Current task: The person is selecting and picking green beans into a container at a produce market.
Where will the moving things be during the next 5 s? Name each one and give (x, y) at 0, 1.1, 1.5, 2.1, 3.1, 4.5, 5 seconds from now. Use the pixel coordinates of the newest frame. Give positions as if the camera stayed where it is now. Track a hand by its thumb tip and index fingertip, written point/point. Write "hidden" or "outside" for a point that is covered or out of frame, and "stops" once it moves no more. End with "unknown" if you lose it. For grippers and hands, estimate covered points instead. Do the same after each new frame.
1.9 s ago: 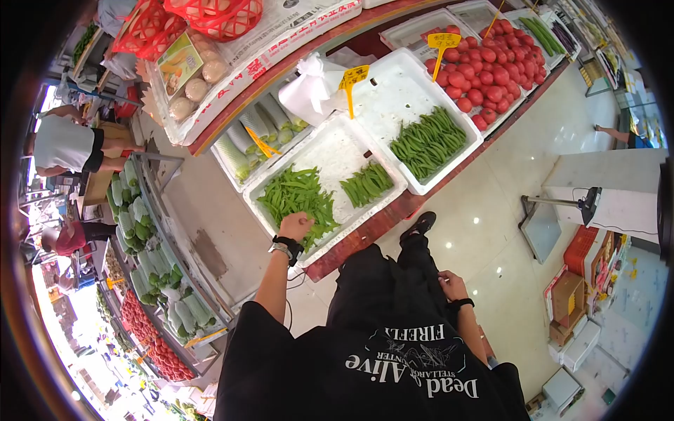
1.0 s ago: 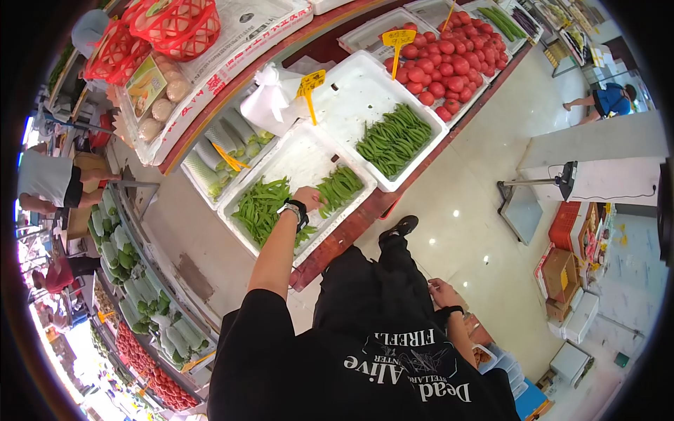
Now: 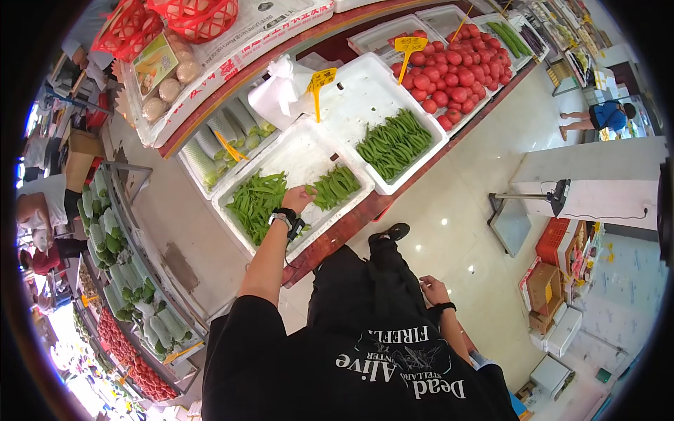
left hand: (314, 199)/(313, 194) (307, 205)/(304, 203) (279, 203)/(278, 194) (277, 191)/(275, 192) (323, 210)/(321, 210) (297, 225)/(300, 224) (295, 212)/(289, 208)
right hand: (422, 285)/(422, 280) (421, 284)/(421, 281) (422, 284)/(422, 280) (420, 286)/(420, 281) (423, 282)/(423, 278) (439, 285)/(438, 282) (432, 287)/(431, 283)

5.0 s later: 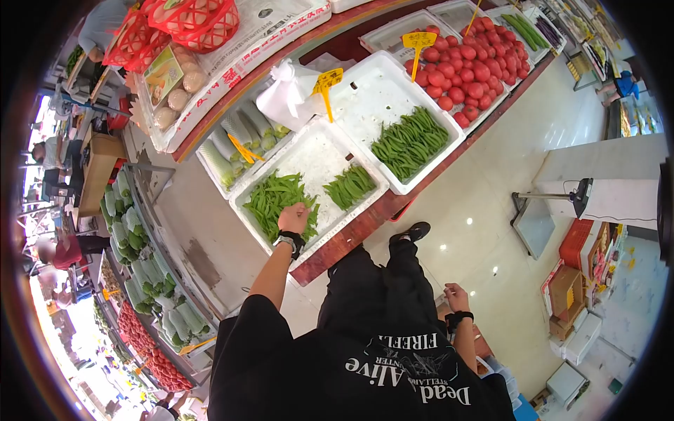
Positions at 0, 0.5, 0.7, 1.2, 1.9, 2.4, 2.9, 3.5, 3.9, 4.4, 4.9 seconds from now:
green bean pod: (307, 209) (327, 204) (334, 208) hidden hidden hidden hidden hidden hidden hidden hidden
left hand: (309, 211)/(304, 207) (327, 202)/(324, 202) (330, 202)/(327, 200) (332, 205)/(335, 207) (306, 213)/(308, 209) (304, 204)/(300, 199) (327, 206)/(324, 203) (314, 221)/(308, 212) (318, 217)/(310, 211) (323, 207)/(323, 207) (313, 208)/(310, 201)

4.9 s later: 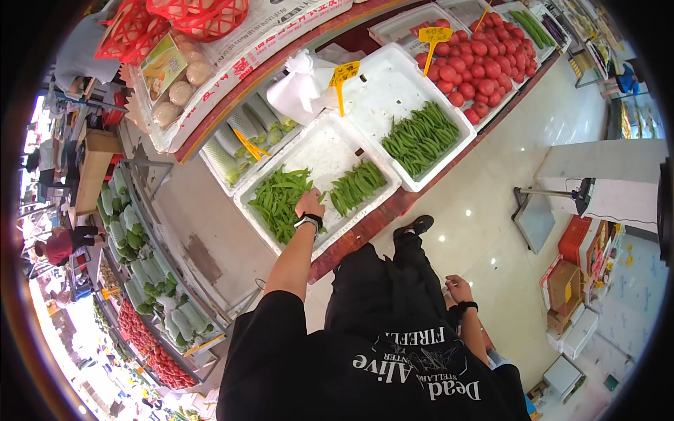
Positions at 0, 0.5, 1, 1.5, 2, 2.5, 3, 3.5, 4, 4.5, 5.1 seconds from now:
green bean pod: (322, 196) (319, 194) (327, 205) (333, 206) hidden hidden hidden hidden hidden hidden hidden
left hand: (322, 205)/(318, 197) (318, 199)/(314, 197) (328, 200)/(319, 195) (332, 205)/(328, 203) (337, 207)/(337, 210) (318, 199)/(309, 193) (312, 200)/(306, 198) (303, 194)/(298, 193) (298, 187)/(297, 188) (333, 209)/(332, 210) (318, 203)/(317, 193)

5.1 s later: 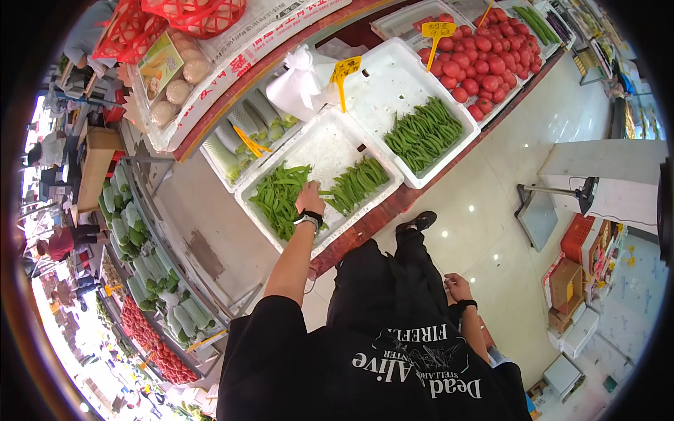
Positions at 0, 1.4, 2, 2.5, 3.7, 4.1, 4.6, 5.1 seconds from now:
green bean pod: hidden hidden hidden hidden hidden hidden (319, 215) (331, 200)
left hand: (319, 199)/(319, 189) (328, 210)/(324, 211) (331, 220)/(326, 222) (334, 225)/(338, 220) (310, 220)/(309, 209) (308, 212)/(299, 205) (318, 209)/(315, 211) (346, 203)/(344, 207)

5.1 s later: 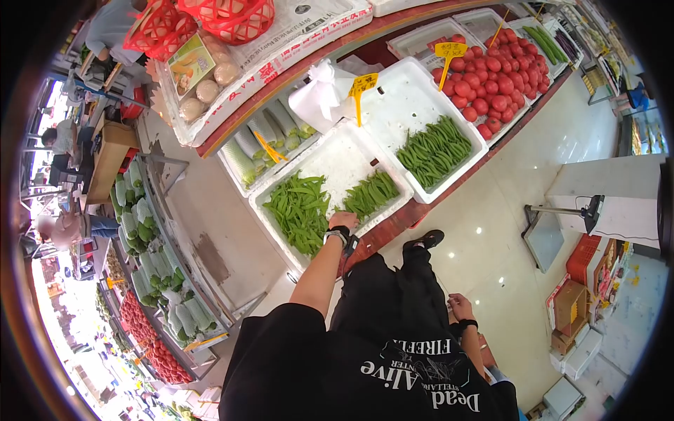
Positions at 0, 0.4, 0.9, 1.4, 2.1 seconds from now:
left hand: (357, 215)/(355, 218) (323, 228)/(317, 222) (318, 214)/(316, 201) (314, 209)/(312, 206) (300, 199)/(298, 197)

